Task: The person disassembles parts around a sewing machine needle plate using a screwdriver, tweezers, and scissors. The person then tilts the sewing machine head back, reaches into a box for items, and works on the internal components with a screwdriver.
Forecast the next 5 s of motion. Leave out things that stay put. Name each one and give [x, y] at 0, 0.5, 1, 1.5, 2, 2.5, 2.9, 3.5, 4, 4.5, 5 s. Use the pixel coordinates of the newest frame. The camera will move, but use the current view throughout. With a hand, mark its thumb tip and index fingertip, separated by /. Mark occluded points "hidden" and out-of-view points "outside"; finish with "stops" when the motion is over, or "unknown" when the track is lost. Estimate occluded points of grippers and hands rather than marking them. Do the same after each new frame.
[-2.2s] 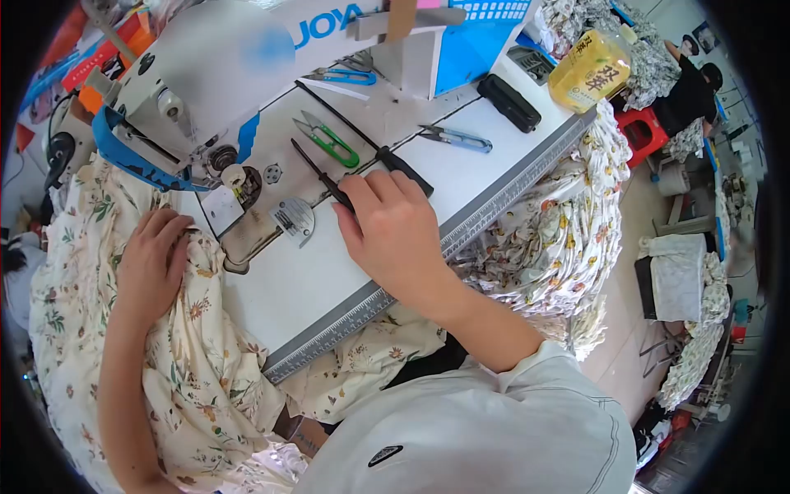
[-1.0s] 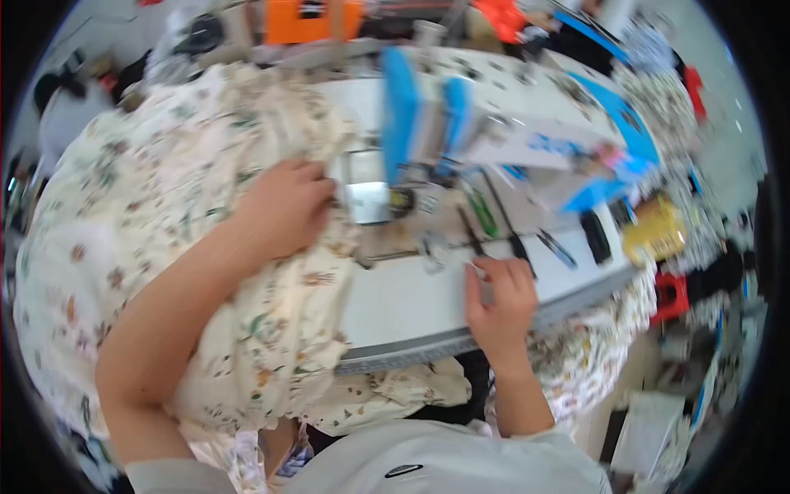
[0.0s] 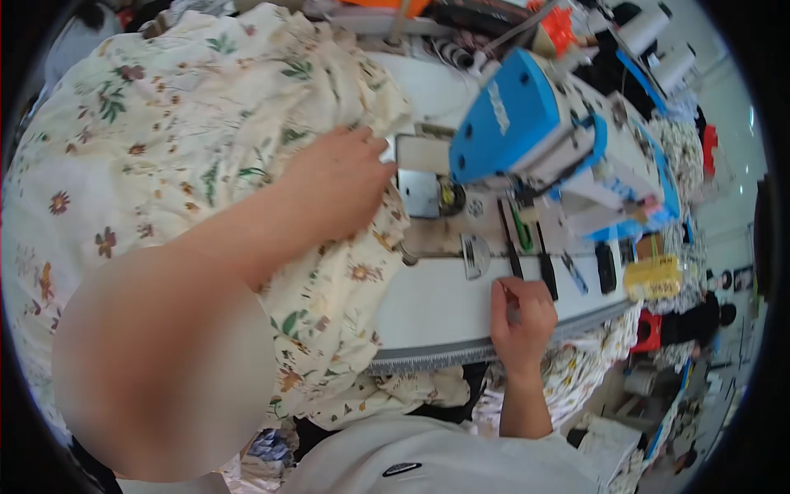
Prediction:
orange box with black label: [389, 5] [389, 5] [389, 5] [389, 5] [389, 5] [389, 5] [389, 5] [389, 5] outside outside outside
left hand: [371, 191]/[371, 181] [376, 189]/[375, 178] [370, 53]/[385, 42] [349, 18]/[364, 5] outside outside outside [339, 12]/[338, 9] outside [348, 5]/[354, 3] [345, 17]/outside

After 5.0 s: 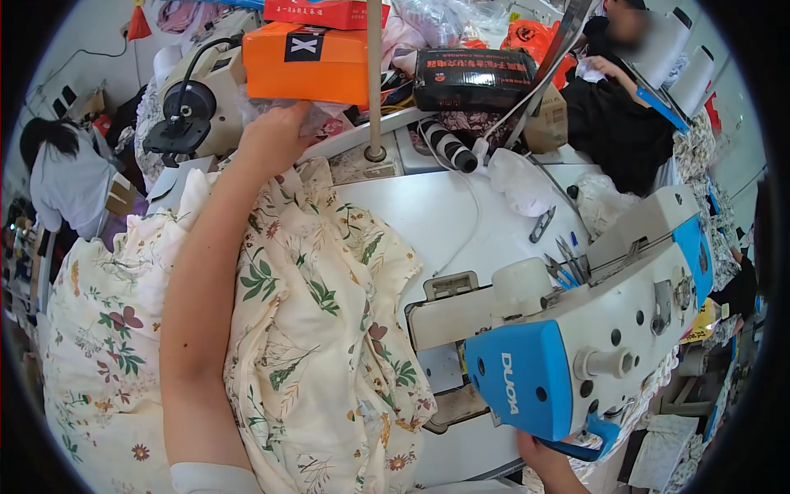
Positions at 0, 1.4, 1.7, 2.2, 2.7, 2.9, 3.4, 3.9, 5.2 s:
pink cartoon-printed case: hidden [322, 129] [322, 129] [322, 129] [322, 129] [322, 129] [322, 129] [322, 129] [305, 112]
crumpled clear plastic bag: [247, 104] [247, 104] [247, 104] [247, 104] [316, 107] [311, 104] [285, 104] [250, 106] [250, 106]
left hand: [310, 142]/[304, 108] [319, 67]/[309, 82] [320, 69]/[299, 91] [319, 110]/[318, 108] [291, 112]/[299, 106] [290, 103]/[297, 97] [308, 117]/[312, 103] [302, 125]/[314, 113] [295, 109]/[293, 104]
right hand: [525, 420]/[522, 414] [522, 421]/[533, 405] [525, 415]/[531, 424] [526, 417]/[532, 427] [524, 425]/[535, 409] [526, 426]/[535, 410] [529, 426]/[535, 414] stops

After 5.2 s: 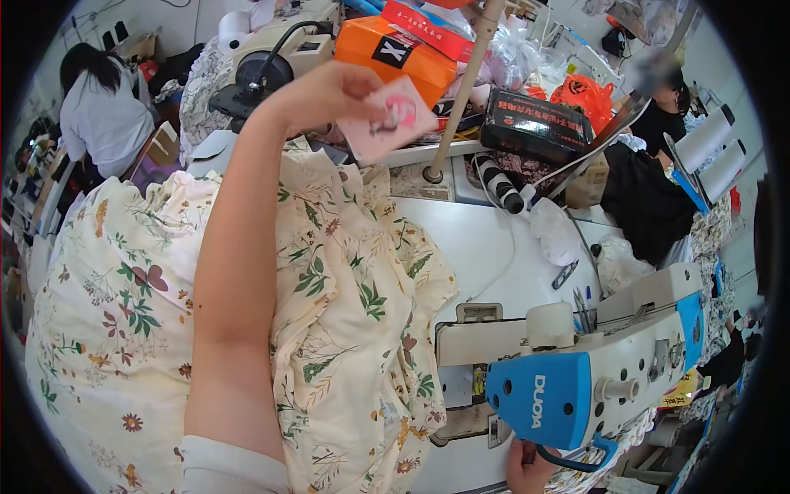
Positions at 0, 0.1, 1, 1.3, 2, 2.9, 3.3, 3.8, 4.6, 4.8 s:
pink cartoon-printed case: [386, 120] [405, 182] [410, 210] stops
small clear parts bag: hidden hidden hidden hidden hidden [449, 62] [647, 390] [596, 440] hidden hidden
crumpled clear plastic bag: [363, 104] [363, 104] [363, 104] [384, 108] [352, 102] stops
left hand: [382, 116]/[377, 109] [406, 171]/[405, 161] [368, 144]/[361, 131] [376, 113]/[366, 110] [333, 122]/[332, 120] [448, 48]/[443, 44] [633, 419]/[648, 368] [503, 469]/[516, 437] [357, 145]/[361, 132] [358, 153]/[362, 139]
right hand: [514, 442]/[519, 447] [513, 446]/[519, 448] [513, 446]/[520, 444] [516, 445]/[519, 448] [504, 456]/[527, 432] [525, 442]/[532, 436] [598, 489]/[615, 485] [605, 438]/[607, 436] [581, 422]/[592, 415] [591, 422]/[594, 414]

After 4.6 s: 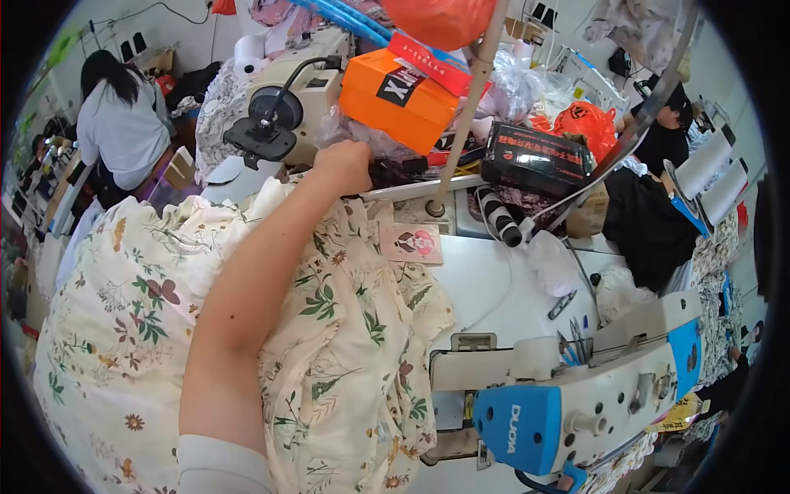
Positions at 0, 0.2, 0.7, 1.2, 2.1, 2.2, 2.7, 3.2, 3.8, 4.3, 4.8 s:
left hand: [363, 178]/[368, 165] [364, 186]/[368, 172] [364, 176]/[363, 165] [410, 179]/[421, 169] [365, 166]/[377, 156] [371, 163]/[385, 154] [416, 178]/[425, 165] [410, 177]/[412, 163] [394, 168]/[405, 159] [402, 168]/[399, 162] [413, 175]/[422, 173]
right hand: [579, 447]/[590, 441] [588, 447]/[592, 439] [585, 440]/[592, 436] [580, 445]/[593, 436] [589, 449]/[601, 437] [589, 449]/[592, 442] [593, 437]/[603, 431] [586, 427]/[607, 413] [569, 452]/[587, 438] [578, 444]/[593, 435] [564, 447]/[596, 432]

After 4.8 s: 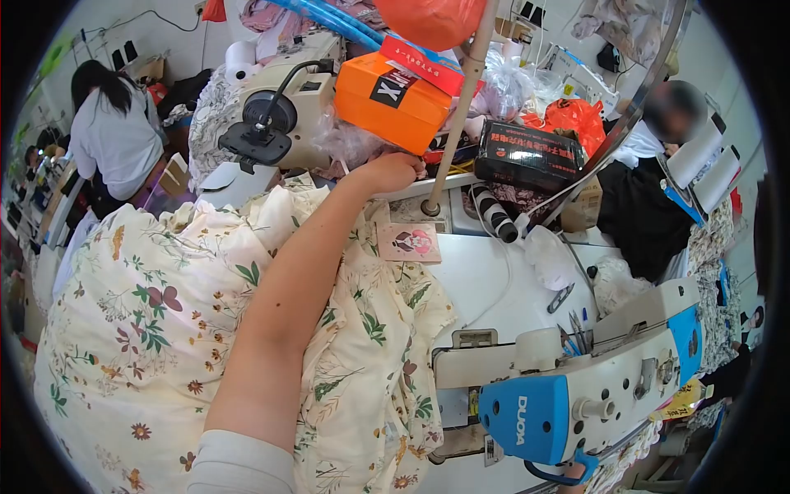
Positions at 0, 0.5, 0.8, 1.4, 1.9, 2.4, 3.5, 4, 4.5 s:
left hand: [408, 175]/[416, 173] [429, 169]/[427, 179] [434, 167]/[431, 177] [419, 170]/[427, 173] [387, 163]/[397, 161] [370, 172]/[381, 166] [415, 160]/[406, 154] [423, 163]/[404, 148] [426, 165]/[405, 144]
right hand: [569, 439]/[600, 424] [588, 425]/[602, 417] [588, 426]/[594, 423] [588, 423]/[595, 415] [596, 433]/[599, 424] [586, 436]/[592, 429] [572, 440]/[593, 429] [582, 438]/[596, 431] [583, 432]/[593, 418]

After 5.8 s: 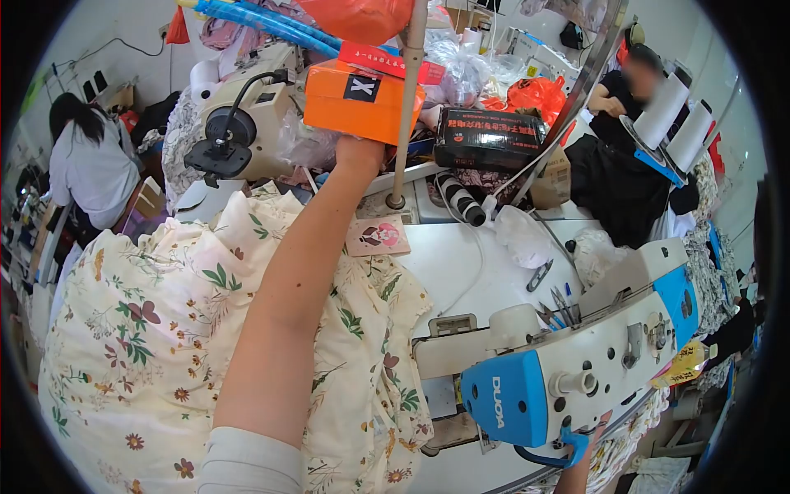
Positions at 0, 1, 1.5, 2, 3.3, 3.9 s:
orange box with black label: [360, 103] [362, 102] hidden hidden [569, 369] hidden
metal tweezers: hidden hidden hidden hidden outside [548, 490]

